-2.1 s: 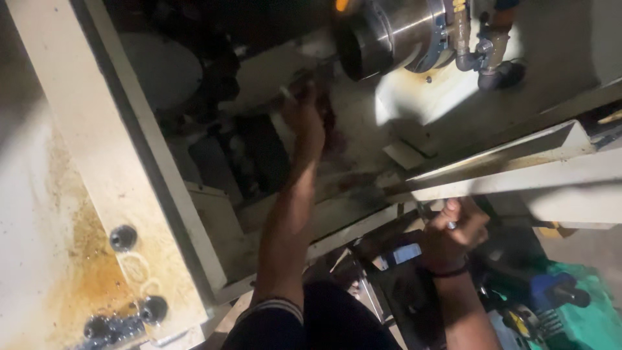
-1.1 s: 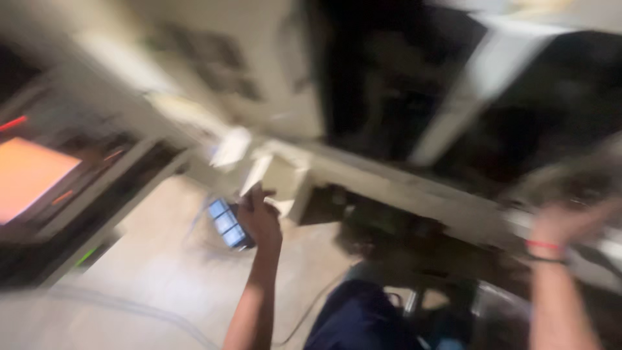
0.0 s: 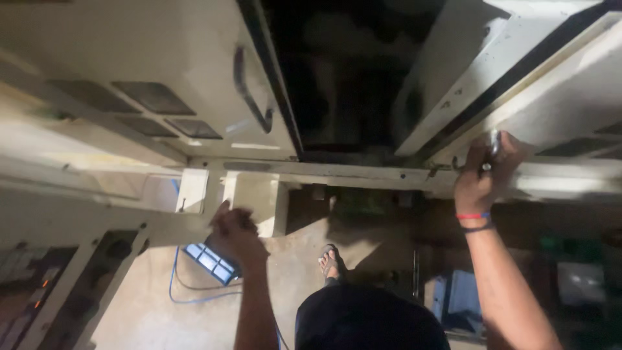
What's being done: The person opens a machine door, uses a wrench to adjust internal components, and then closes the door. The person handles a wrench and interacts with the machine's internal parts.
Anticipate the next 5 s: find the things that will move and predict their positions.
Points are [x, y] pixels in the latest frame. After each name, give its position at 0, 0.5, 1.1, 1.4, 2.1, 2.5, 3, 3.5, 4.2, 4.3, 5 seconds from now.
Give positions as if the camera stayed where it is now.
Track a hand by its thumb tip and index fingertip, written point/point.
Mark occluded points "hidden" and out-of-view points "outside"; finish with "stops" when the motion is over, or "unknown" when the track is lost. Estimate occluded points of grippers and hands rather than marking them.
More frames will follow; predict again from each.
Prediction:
sliding machine door with six windows and thick handle: [165, 83] [185, 67] [283, 75] [302, 69] [326, 124] stops
sliding machine door with six windows and thin handle: [559, 107] [591, 109] [603, 103] [612, 113] [490, 149] stops
shiny steel rod: hidden [281, 133] [409, 142] [429, 148] [332, 212] [345, 239] [425, 266] [446, 278] [446, 274] [457, 277] [432, 292]
shiny steel rod: [487, 165] [471, 164] [439, 164] hidden hidden hidden [442, 258] hidden hidden hidden hidden
small dark snap gauge: hidden hidden hidden hidden hidden hidden [570, 299] [553, 268] [502, 271] [480, 273] [442, 285]
left hand: [231, 210]/[230, 203] [293, 113]/[286, 98] [430, 137]/[422, 106] [442, 140]/[453, 113] [337, 219]/[330, 218] [353, 243]/[356, 239] [438, 273]/[433, 276] [452, 285]/[449, 280] [459, 283]/[442, 285] [460, 289]/[448, 280] [432, 298]/[419, 298]
right hand: [481, 145]/[497, 135] [453, 155]/[509, 132] [430, 151]/[475, 128] [423, 156]/[470, 131] [400, 218]/[403, 208] [400, 232]/[396, 229] [454, 264]/[461, 242] [511, 271]/[546, 261] [498, 275]/[491, 261] [480, 278]/[466, 263] [429, 290]/[419, 283]

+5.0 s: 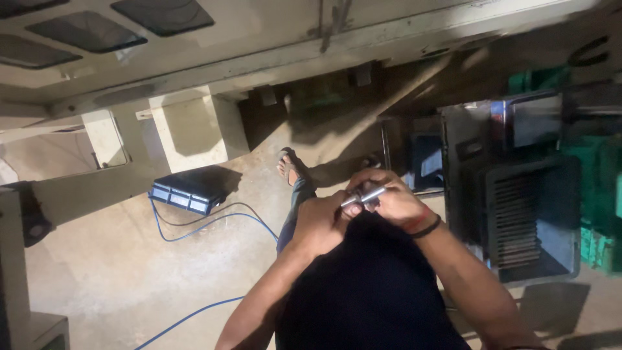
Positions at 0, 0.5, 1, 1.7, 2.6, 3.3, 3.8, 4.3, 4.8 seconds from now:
shiny steel rod: [360, 198] [359, 184] [326, 179] [369, 190] [319, 188] [333, 175] [344, 187] [342, 169] [322, 171]
shiny steel rod: hidden hidden [374, 186] [380, 203] [459, 164] hidden hidden hidden [404, 202]
small dark snap gauge: [367, 191] [369, 181] [363, 175] [367, 179] [464, 141] [478, 135] stops
small dark snap gauge: hidden hidden hidden hidden hidden [472, 160] [446, 162] [416, 174] [367, 186]
left hand: [358, 206]/[348, 207] [358, 198]/[353, 191] [326, 174]/[328, 165] [346, 199]/[354, 192] [343, 186]/[322, 193] [347, 183]/[340, 176] [340, 175]/[357, 179] [361, 185]/[355, 173] [360, 190]/[343, 175]
right hand: [359, 195]/[348, 190] [398, 161]/[355, 165] [369, 164]/[359, 157] [363, 171]/[355, 180] [471, 141]/[477, 137] [438, 165]/[484, 158] [439, 168]/[452, 168] [425, 182]/[426, 183] [390, 184]/[384, 176]

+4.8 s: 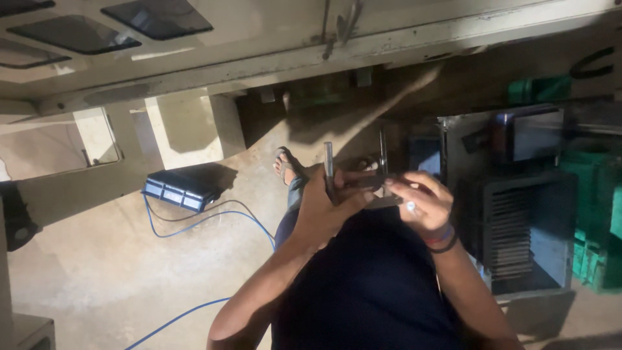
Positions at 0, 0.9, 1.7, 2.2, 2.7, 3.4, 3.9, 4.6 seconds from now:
shiny steel rod: [329, 173] [391, 195] [395, 198] [392, 200] [373, 211] [386, 195] [378, 194] [365, 203]
shiny steel rod: [411, 206] [399, 188] [404, 181] [400, 192] [393, 183] [394, 184] [398, 172] [398, 186]
left hand: [369, 194]/[350, 177] [374, 206]/[374, 195] [370, 208]/[375, 208] [371, 207]/[372, 205] [385, 223]/[357, 206] [361, 205]/[362, 202] [380, 212]/[359, 200] [364, 207]/[370, 204]
right hand: [397, 187]/[392, 180] [388, 177]/[374, 176] [384, 176]/[373, 180] [389, 179]/[373, 181] [369, 173]/[360, 179] [382, 173]/[366, 180] [375, 172]/[364, 176] [424, 163]/[407, 146]

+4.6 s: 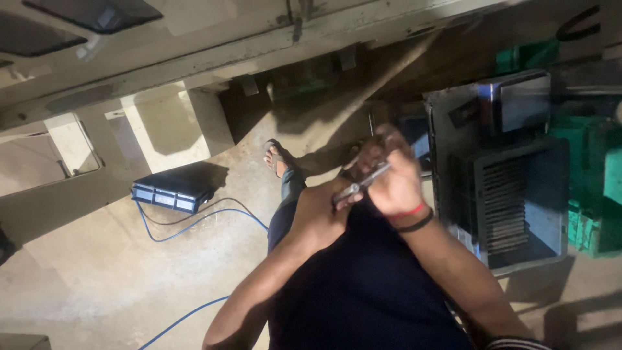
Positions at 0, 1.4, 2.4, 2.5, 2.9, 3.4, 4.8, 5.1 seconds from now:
shiny steel rod: [345, 194] [338, 225] [334, 207] [337, 212] [330, 214] [285, 172] hidden [456, 222]
shiny steel rod: [374, 175] [367, 185] [366, 191] [369, 195] [348, 202] [297, 161] hidden [459, 165]
small dark snap gauge: [356, 170] [353, 179] [353, 184] [358, 188] [351, 189] [438, 153] [458, 137] [458, 137]
left hand: [344, 198]/[350, 195] [337, 207]/[327, 210] [326, 204]/[343, 188] [339, 209]/[342, 196] [360, 213]/[333, 214] [316, 175]/[310, 181] [404, 219]/[403, 212] [446, 225]/[453, 216]
right hand: [398, 149]/[380, 133] [365, 160]/[349, 166] [363, 167]/[349, 173] [359, 176]/[348, 177] [346, 180]/[342, 178] [437, 151]/[453, 150] [418, 193]/[413, 174] [462, 177]/[444, 167]

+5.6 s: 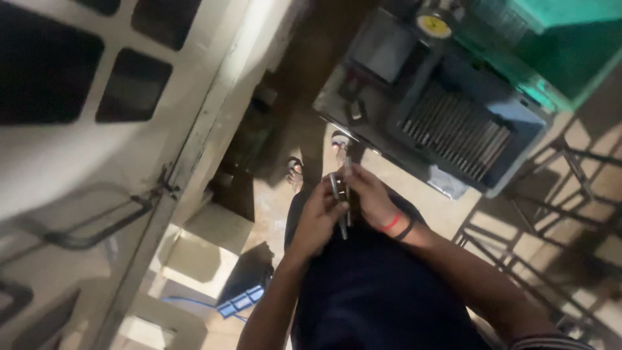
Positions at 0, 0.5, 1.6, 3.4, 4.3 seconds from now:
shiny steel rod: [339, 206] [331, 119] hidden hidden [384, 184]
shiny steel rod: [349, 190] [439, 231] [441, 229] [455, 215] [395, 193]
left hand: [344, 206]/[344, 181] [352, 133]/[344, 113] [346, 64]/[344, 70] [372, 103]/[360, 96] [380, 198]/[382, 182]
right hand: [349, 171]/[335, 175] [448, 218]/[438, 219] [431, 227]/[431, 234] [446, 219]/[450, 205] [391, 195]/[386, 177]

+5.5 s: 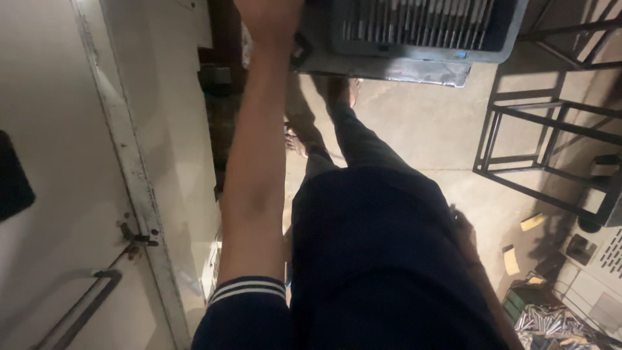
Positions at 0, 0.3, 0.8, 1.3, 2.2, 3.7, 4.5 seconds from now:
shiny steel rod: hidden hidden hidden hidden [446, 123] outside hidden
shiny steel rod: [454, 213] [459, 201] [463, 209] [468, 217] [458, 131] outside hidden
right hand: [448, 211]/[447, 208] [454, 205]/[452, 198] [445, 224]/[449, 216] [461, 212]/[460, 204] [465, 89]/[458, 88] outside [401, 107]/[447, 58]

